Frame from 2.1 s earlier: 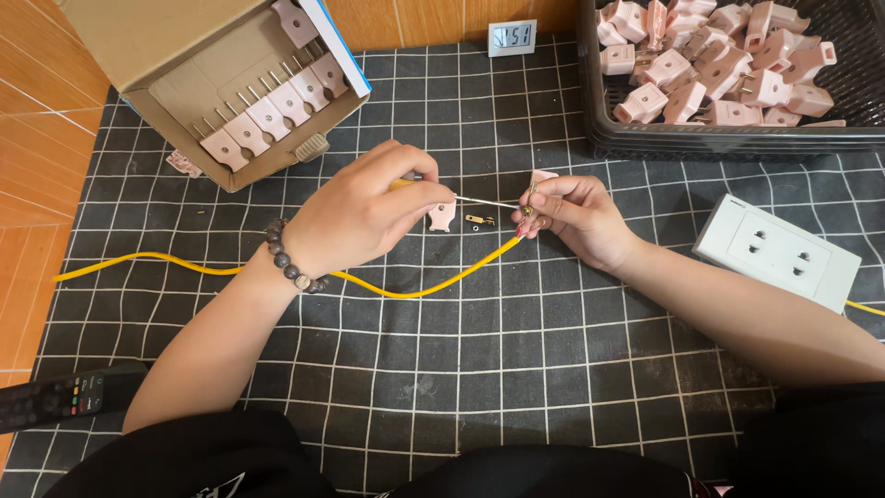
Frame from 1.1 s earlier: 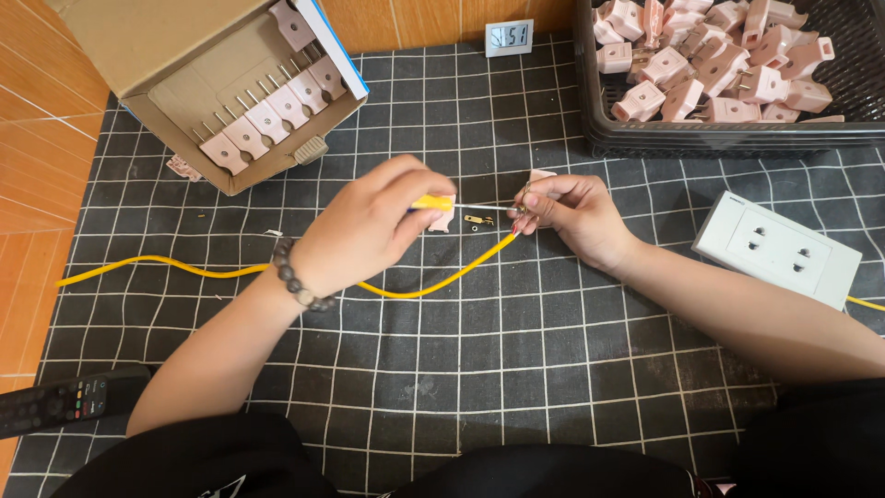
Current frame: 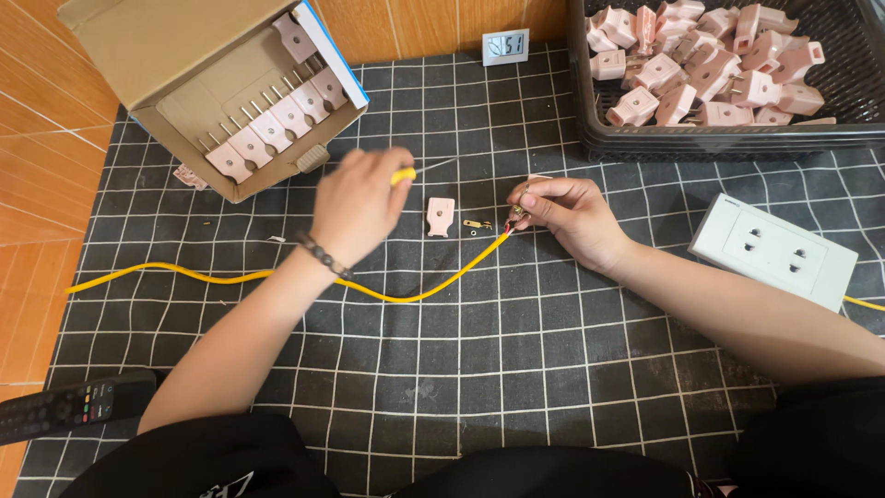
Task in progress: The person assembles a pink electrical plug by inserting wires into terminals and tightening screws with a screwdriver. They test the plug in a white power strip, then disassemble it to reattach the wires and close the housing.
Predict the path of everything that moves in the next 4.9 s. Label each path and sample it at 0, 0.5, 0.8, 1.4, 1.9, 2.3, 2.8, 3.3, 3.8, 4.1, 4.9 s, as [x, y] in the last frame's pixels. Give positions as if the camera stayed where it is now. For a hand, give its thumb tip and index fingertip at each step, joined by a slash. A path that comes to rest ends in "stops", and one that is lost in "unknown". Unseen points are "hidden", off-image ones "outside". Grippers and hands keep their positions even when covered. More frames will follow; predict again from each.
yellow and blue screwdriver: [409, 173] [416, 193] [416, 193] [416, 193] [416, 193] [416, 193] [416, 193] [416, 193] [416, 193] [416, 193] [464, 208]
yellow cable: [265, 274] [286, 280] [285, 286] stops
pink plug housing half with slots: [538, 178] [538, 178] [538, 178] [538, 178] [538, 178] [538, 178] [519, 226] [504, 247] [505, 248] [514, 233] [545, 184]
brass plug pin terminal: [517, 213] [508, 235] [502, 248] [512, 212] [498, 268] [503, 264] [501, 263] [497, 251] [494, 245] [504, 231] [539, 176]
left hand: [407, 184]/[410, 165] [490, 256]/[494, 246] [490, 259]/[492, 270] [495, 285]/[485, 278] [486, 260]/[496, 254] [486, 257]/[487, 258] [484, 255]/[485, 258] [477, 247]/[478, 248] [473, 246]/[470, 255] [469, 237]/[474, 229] [452, 221]/[460, 196]
right hand: [523, 198]/[514, 198] [511, 227]/[506, 222] [503, 241]/[501, 243] [516, 203]/[512, 216] [492, 262]/[498, 275] [525, 210]/[519, 180] [525, 201]/[502, 198] [500, 267]/[476, 229] [497, 256]/[474, 232] [502, 240]/[483, 214] [535, 185]/[533, 158]

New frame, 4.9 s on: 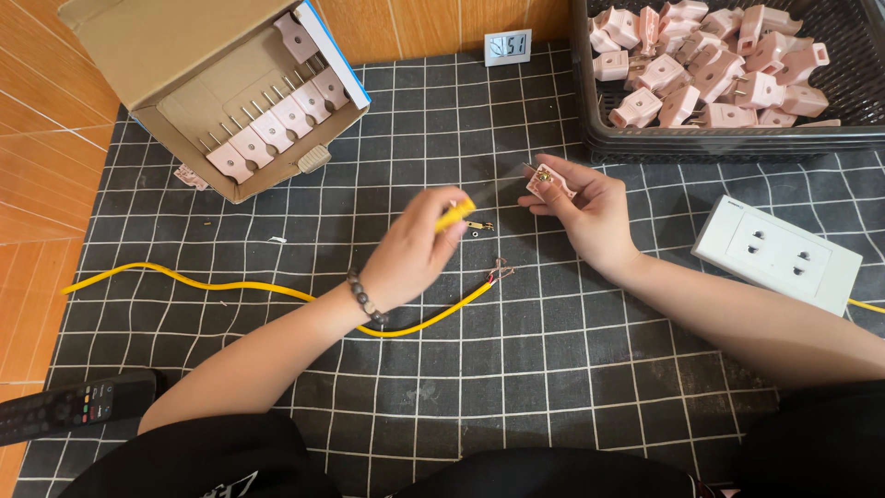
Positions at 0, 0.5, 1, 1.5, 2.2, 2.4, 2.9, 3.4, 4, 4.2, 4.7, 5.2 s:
yellow and blue screwdriver: [467, 208] [473, 225] [471, 223] [469, 223] [474, 215] [468, 214] [473, 213] [476, 223] [463, 218] stops
pink plug housing half with slots: [549, 184] [548, 184] [546, 185] [541, 190] [547, 187] [546, 187] [535, 195] [550, 181] [545, 184] stops
brass plug pin terminal: [542, 176] [540, 179] [537, 180] [533, 184] [537, 181] [538, 182] [526, 190] [543, 174] [538, 179] stops
left hand: [455, 221]/[463, 196] [470, 239]/[475, 219] [469, 237]/[475, 220] [462, 231]/[463, 221] [465, 231]/[477, 206] [458, 229]/[473, 197] [457, 226]/[478, 200] [467, 231]/[475, 220] [464, 227]/[469, 211] [463, 228]/[468, 211] [461, 228]/[470, 207] [461, 226]/[464, 202]
right hand: [539, 185]/[537, 157] [537, 187]/[536, 160] [535, 189]/[533, 161] [532, 195]/[529, 168] [538, 191]/[535, 163] [538, 190]/[536, 164] [531, 203]/[524, 173] [539, 183]/[536, 156] [535, 187]/[533, 159] [533, 189]/[531, 161] stops

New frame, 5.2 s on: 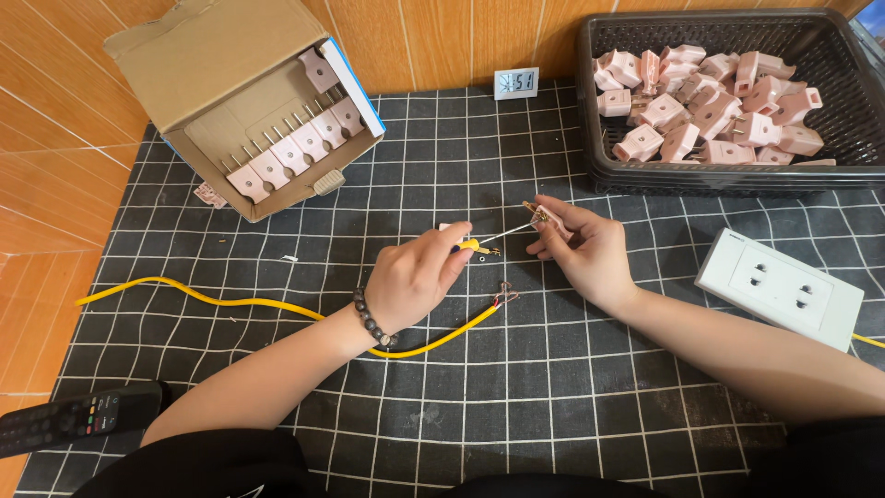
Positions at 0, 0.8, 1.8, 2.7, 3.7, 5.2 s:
yellow and blue screwdriver: [473, 243] [475, 239] [478, 250] [482, 249] [467, 236] [450, 211]
pink plug housing half with slots: [548, 220] [551, 218] [544, 229] [549, 223] [544, 224] [527, 237]
brass plug pin terminal: [539, 214] [542, 213] [533, 224] [541, 218] [537, 219] [523, 229]
left hand: [469, 253]/[472, 230] [454, 250]/[490, 231] [471, 263]/[498, 243] [473, 263]/[483, 251] [458, 242]/[466, 231] [476, 258]/[477, 255]
right hand: [538, 225]/[535, 197] [542, 224]/[538, 197] [537, 235]/[530, 205] [537, 225]/[534, 199] [536, 230]/[530, 204] [523, 236]/[512, 215]

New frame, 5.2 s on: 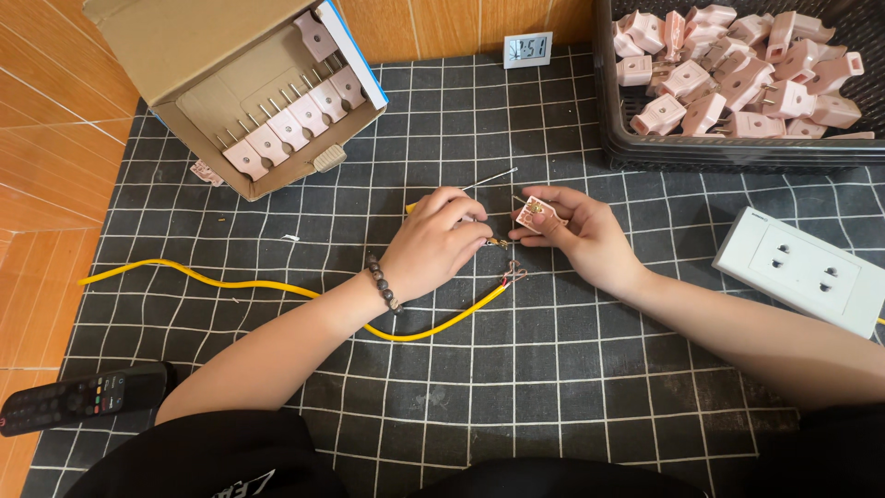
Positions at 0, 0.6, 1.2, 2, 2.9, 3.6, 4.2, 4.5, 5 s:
pink plug housing half with slots: [538, 216] [540, 214] [536, 209] [536, 208] [534, 215] [526, 240] [528, 239] [531, 236] [552, 205]
brass plug pin terminal: [534, 208] [535, 207] [532, 198] [531, 199] [526, 205] [513, 233] [516, 232] [518, 229] [548, 197]
brass plug pin terminal: [498, 242] [496, 244] [497, 243] [496, 244] [497, 227] [511, 247] [513, 244] [519, 240] [540, 207]
left hand: [484, 237]/[484, 234] [481, 238]/[480, 238] [482, 240]/[482, 238] [483, 239]/[481, 237] [482, 233]/[491, 232] [495, 245]/[504, 248] [493, 244]/[499, 246] [500, 252]/[517, 236] [446, 193]/[458, 172]
right hand: [533, 214]/[522, 192] [531, 225]/[522, 189] [533, 232]/[520, 183] [541, 226]/[520, 183] [534, 233]/[510, 193] [519, 258]/[495, 220] [520, 255]/[500, 221] [520, 252]/[501, 221] [541, 216]/[533, 181]

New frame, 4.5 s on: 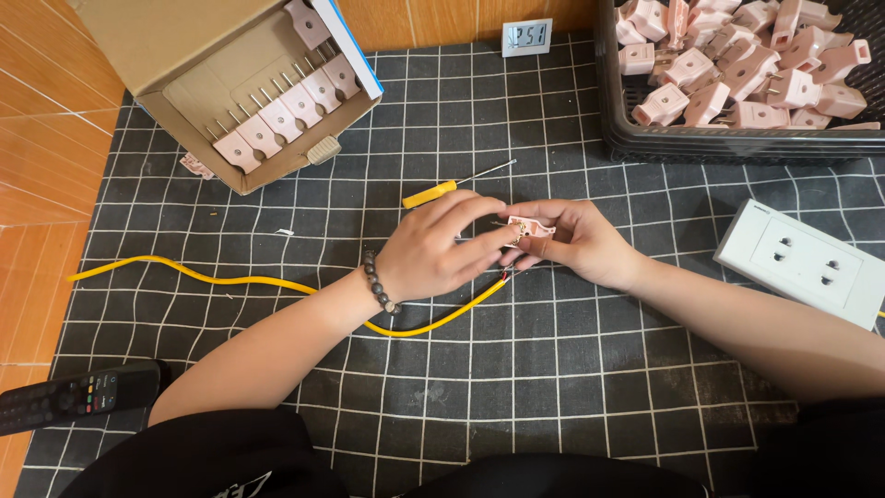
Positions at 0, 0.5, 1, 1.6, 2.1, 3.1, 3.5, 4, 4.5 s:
yellow and blue screwdriver: [448, 185] [448, 185] [449, 189] [483, 213] [489, 218] [497, 227] [508, 235] [512, 224] [520, 228]
pink plug housing half with slots: [530, 230] [551, 198] [560, 186] [561, 187] [561, 195] stops
brass plug pin terminal: [516, 223] [552, 194] [571, 178] [569, 178] [559, 181] [555, 188] [558, 190] [559, 188] [536, 206]
brass plug pin terminal: [517, 234] [538, 200] [549, 186] [550, 187] [544, 194] stops
left hand: [498, 247]/[515, 231] [443, 186]/[455, 164] [428, 179]/[441, 157] [473, 222]/[476, 214] [475, 226]/[481, 222] [471, 230]/[474, 218] [484, 245]/[483, 227] [477, 239]/[495, 219] [478, 246]/[506, 228]
right hand: [518, 246]/[499, 215] [539, 209]/[532, 173] [552, 193]/[552, 161] [551, 192]/[553, 166] [546, 203]/[549, 174] stops

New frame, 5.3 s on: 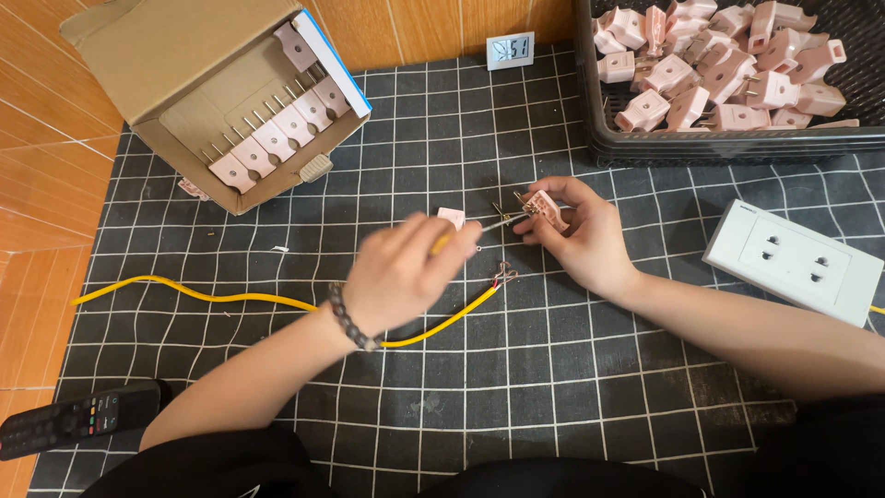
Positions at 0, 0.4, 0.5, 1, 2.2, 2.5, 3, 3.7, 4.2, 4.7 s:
yellow and blue screwdriver: [467, 235] [425, 178] [426, 178] [418, 198] stops
pink plug housing half with slots: [545, 209] [543, 210] [542, 210] [521, 235] [519, 240] [515, 250] [514, 249] [514, 250] [517, 246] [521, 216]
brass plug pin terminal: [502, 214] [502, 214] [502, 214] [502, 214] hidden hidden [498, 240] [500, 240] [504, 234] [513, 204]
brass plug pin terminal: [528, 208] [527, 208] [525, 208] [502, 240] [504, 250] [502, 255] [505, 254] [502, 260] [502, 253] [507, 219]
left hand: [464, 244]/[481, 224] [411, 191]/[423, 179] [407, 194]/[422, 183] [445, 222]/[456, 210] [473, 258]/[492, 256] [473, 264]/[491, 262] [489, 258]/[500, 259] [483, 250]/[495, 254] [465, 238]/[484, 230] [439, 251]/[475, 202]
right hand: [536, 218]/[532, 186] [532, 218]/[527, 187] [530, 219]/[524, 187] [513, 244]/[495, 218] [510, 256]/[491, 225] [506, 265]/[485, 235] [503, 266]/[483, 238] [501, 256]/[482, 240] [503, 249]/[485, 233] [523, 209]/[497, 197]

